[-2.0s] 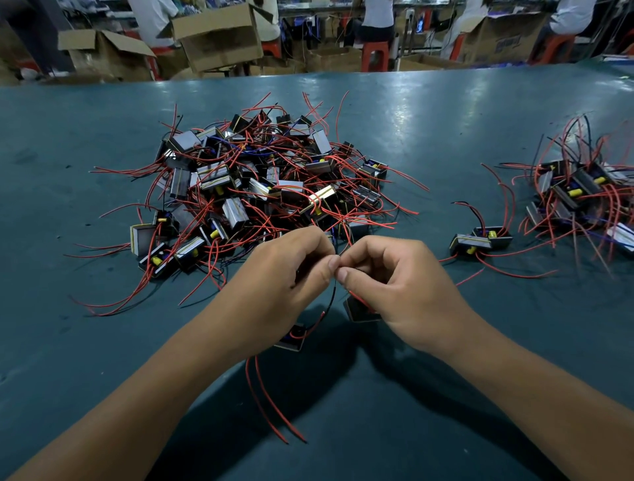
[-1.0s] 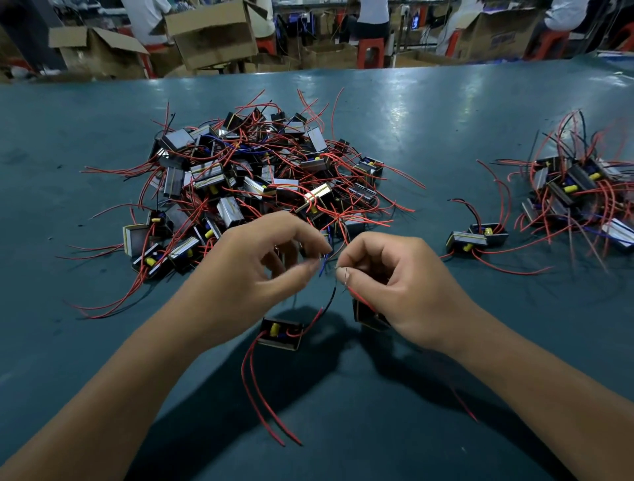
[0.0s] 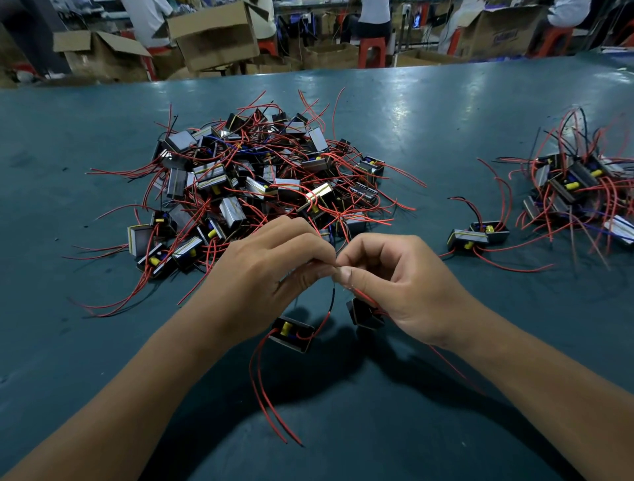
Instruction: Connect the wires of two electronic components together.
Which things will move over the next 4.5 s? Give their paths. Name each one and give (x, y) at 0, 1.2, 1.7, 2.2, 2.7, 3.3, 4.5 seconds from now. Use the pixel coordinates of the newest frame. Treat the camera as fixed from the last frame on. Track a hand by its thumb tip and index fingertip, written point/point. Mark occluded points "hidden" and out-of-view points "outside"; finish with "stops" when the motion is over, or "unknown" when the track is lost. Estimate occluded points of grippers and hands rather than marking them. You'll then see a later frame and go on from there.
small black electronic module with red and black wires: (292, 334) (313, 320) (311, 323) (312, 332) (310, 335) (308, 332) (303, 329)
small black electronic module with red and black wires: (365, 313) (375, 301) (372, 303) (369, 308) (365, 313) (373, 303) (372, 296)
left hand: (332, 258)/(330, 257) (333, 253)/(348, 239) (336, 254)/(345, 253) (338, 256)/(334, 275) (328, 266)/(327, 287) (343, 272)/(343, 276) (333, 255)/(339, 247)
right hand: (332, 273)/(339, 279) (352, 247)/(353, 257) (345, 254)/(349, 263) (338, 272)/(343, 277) (335, 276)/(341, 282) (345, 256)/(347, 261) (346, 257)/(350, 264)

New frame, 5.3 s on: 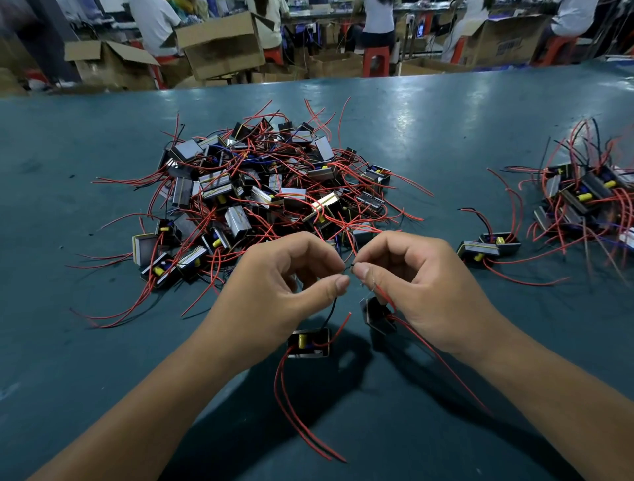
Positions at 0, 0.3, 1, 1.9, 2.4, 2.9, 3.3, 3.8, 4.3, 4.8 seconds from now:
small black electronic module with red and black wires: (308, 343) (311, 333) (312, 335) (312, 337) (317, 323) (317, 321) (320, 325) (322, 324) (321, 326) (323, 329)
small black electronic module with red and black wires: (377, 315) (378, 318) (378, 323) (379, 321) (383, 322) (384, 323) (379, 324) (381, 322) (378, 322) (387, 328)
left hand: (351, 280)/(346, 267) (332, 265)/(357, 249) (340, 270)/(336, 279) (333, 270)/(335, 278) (342, 270)/(339, 271) (345, 271)/(337, 224) (355, 280)/(341, 242) (352, 275)/(350, 262) (352, 278)/(352, 274) (342, 280)/(347, 277)
right hand: (353, 268)/(356, 275) (350, 275)/(355, 282) (350, 276)/(355, 287) (351, 275)/(356, 285) (355, 275)/(356, 284) (355, 264)/(356, 273) (354, 259)/(351, 268) (359, 256)/(355, 265) (357, 259)/(362, 270) (361, 265)/(365, 280)

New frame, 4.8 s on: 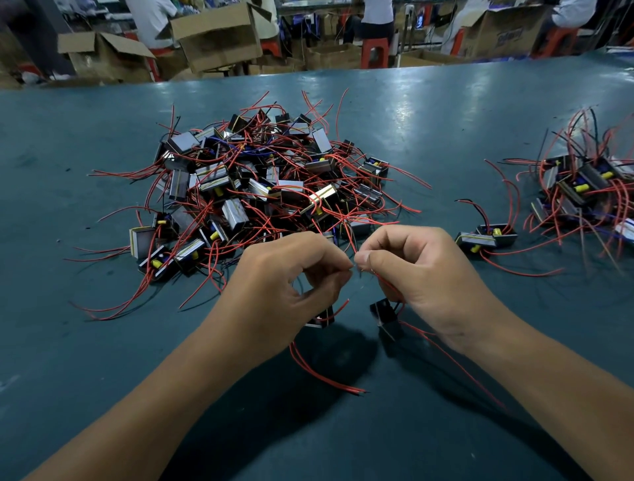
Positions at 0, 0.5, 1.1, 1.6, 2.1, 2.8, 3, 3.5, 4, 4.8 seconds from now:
small black electronic module with red and black wires: (321, 318) (316, 320) (314, 315) (318, 316) (316, 318) (318, 319) (317, 320) (319, 320) (313, 326) (308, 335)
small black electronic module with red and black wires: (384, 317) (389, 309) (379, 314) (368, 317) (367, 309) (358, 309) (358, 306) (352, 310) (345, 318) (343, 317)
left hand: (340, 270)/(345, 267) (341, 270)/(341, 267) (332, 255)/(330, 253) (340, 259)/(340, 255) (342, 258)/(330, 250) (350, 264)/(340, 259) (351, 262)/(342, 262) (335, 260)/(346, 249) (330, 272)/(334, 262) (328, 274)/(335, 271)
right hand: (358, 255)/(362, 270) (353, 265)/(359, 263) (362, 256)/(358, 241) (351, 256)/(353, 260) (349, 253)/(345, 252) (346, 253)/(347, 259) (344, 255)/(347, 259) (349, 254)/(348, 268) (342, 280)/(343, 291) (342, 282)/(342, 292)

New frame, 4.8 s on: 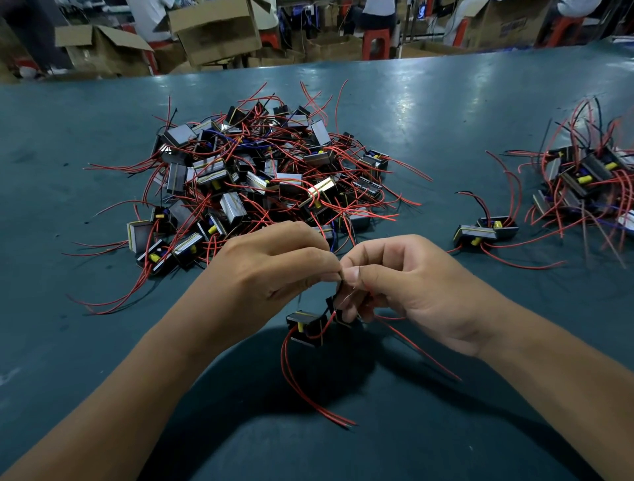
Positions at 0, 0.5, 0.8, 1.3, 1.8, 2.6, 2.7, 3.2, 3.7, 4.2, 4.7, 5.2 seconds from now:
small black electronic module with red and black wires: (305, 327) (308, 330) (311, 333) (317, 335) (317, 332) (319, 325) (318, 327) (317, 327) (328, 331) (324, 334) (326, 333) (321, 325)
small black electronic module with red and black wires: (341, 309) (341, 311) (355, 303) hidden hidden hidden hidden hidden hidden hidden hidden hidden
left hand: (326, 266)/(332, 263) (329, 265)/(331, 265) (338, 262)/(331, 268) (333, 263)/(335, 286) (331, 259)/(337, 262) (339, 260)/(344, 247) (342, 261)/(340, 252) (335, 253)/(332, 255) (341, 256)/(337, 275) (338, 259)/(336, 282) (331, 261)/(333, 290) (325, 257)/(336, 237)
right hand: (339, 275)/(340, 285) (342, 280)/(342, 288) (344, 278)/(345, 283) (340, 273)/(342, 277) (347, 271)/(350, 276) (348, 264)/(348, 272) (345, 267)/(346, 275) (342, 267)/(345, 275) (342, 269)/(344, 271) (342, 272)/(345, 278) (339, 275)/(346, 281) (349, 264)/(354, 270)

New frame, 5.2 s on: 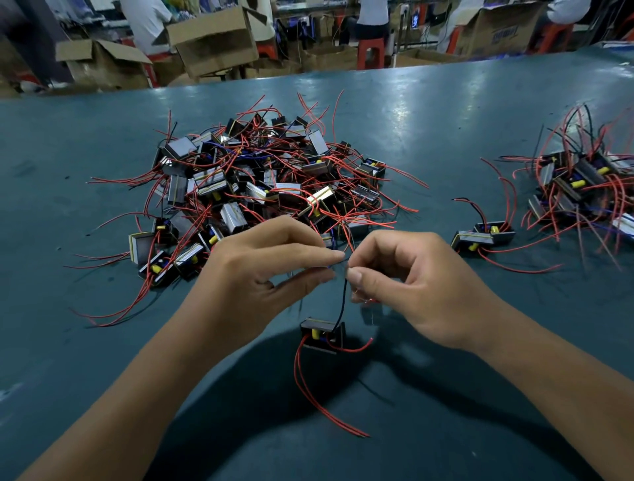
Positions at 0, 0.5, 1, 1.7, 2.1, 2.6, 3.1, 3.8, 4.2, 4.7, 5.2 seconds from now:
small black electronic module with red and black wires: (322, 334) (324, 335) (327, 337) (329, 355) (328, 355) (326, 355) (329, 356) (323, 328) (317, 321) (316, 319) (323, 314)
left hand: (324, 266)/(335, 247) (334, 274)/(343, 253) (331, 275)/(333, 269) (338, 284)/(335, 275) (337, 273)/(339, 272) (340, 270)/(333, 281) (333, 265)/(323, 295) (339, 262)/(342, 279) (340, 261)/(336, 278) (342, 261)/(342, 276) (336, 258)/(339, 264)
right hand: (348, 273)/(354, 280) (349, 276)/(352, 282) (345, 285)/(348, 290) (344, 288)/(347, 296) (347, 292)/(347, 298) (339, 286)/(346, 292) (333, 284)/(340, 290) (353, 258)/(350, 266) (358, 258)/(353, 260) (349, 262)/(348, 263) (340, 264)/(342, 268)

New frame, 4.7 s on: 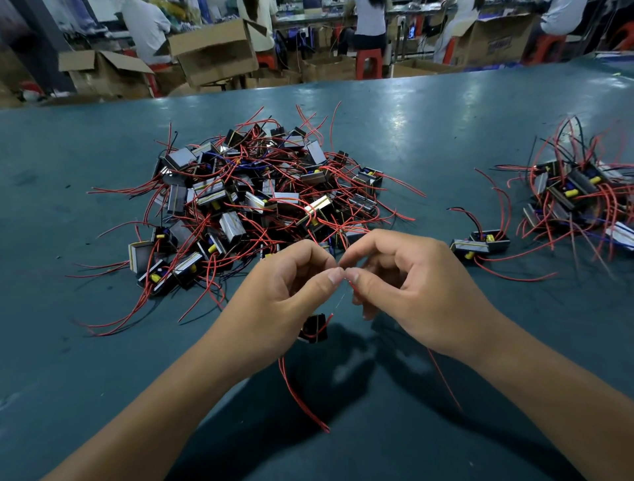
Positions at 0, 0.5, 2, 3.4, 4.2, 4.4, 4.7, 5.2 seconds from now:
small black electronic module with red and black wires: (313, 328) (320, 323) (338, 325) (323, 321) (324, 309) (322, 293) (327, 309) (314, 311)
small black electronic module with red and black wires: (379, 307) (376, 310) hidden (391, 314) (394, 309) (387, 295) (386, 303) (400, 270)
left hand: (339, 270)/(340, 285) (333, 268)/(336, 274) (328, 281)/(327, 296) (335, 279)/(334, 291) (342, 295)/(335, 280) (354, 292)/(336, 285) (343, 274)/(336, 287) (328, 341)/(317, 308)
right hand: (346, 272)/(345, 272) (337, 274)/(339, 277) (335, 296)/(345, 301) (350, 269)/(355, 279) (378, 243)/(384, 242) (391, 221)/(386, 243) (366, 255)/(375, 266) (382, 290)/(393, 254)

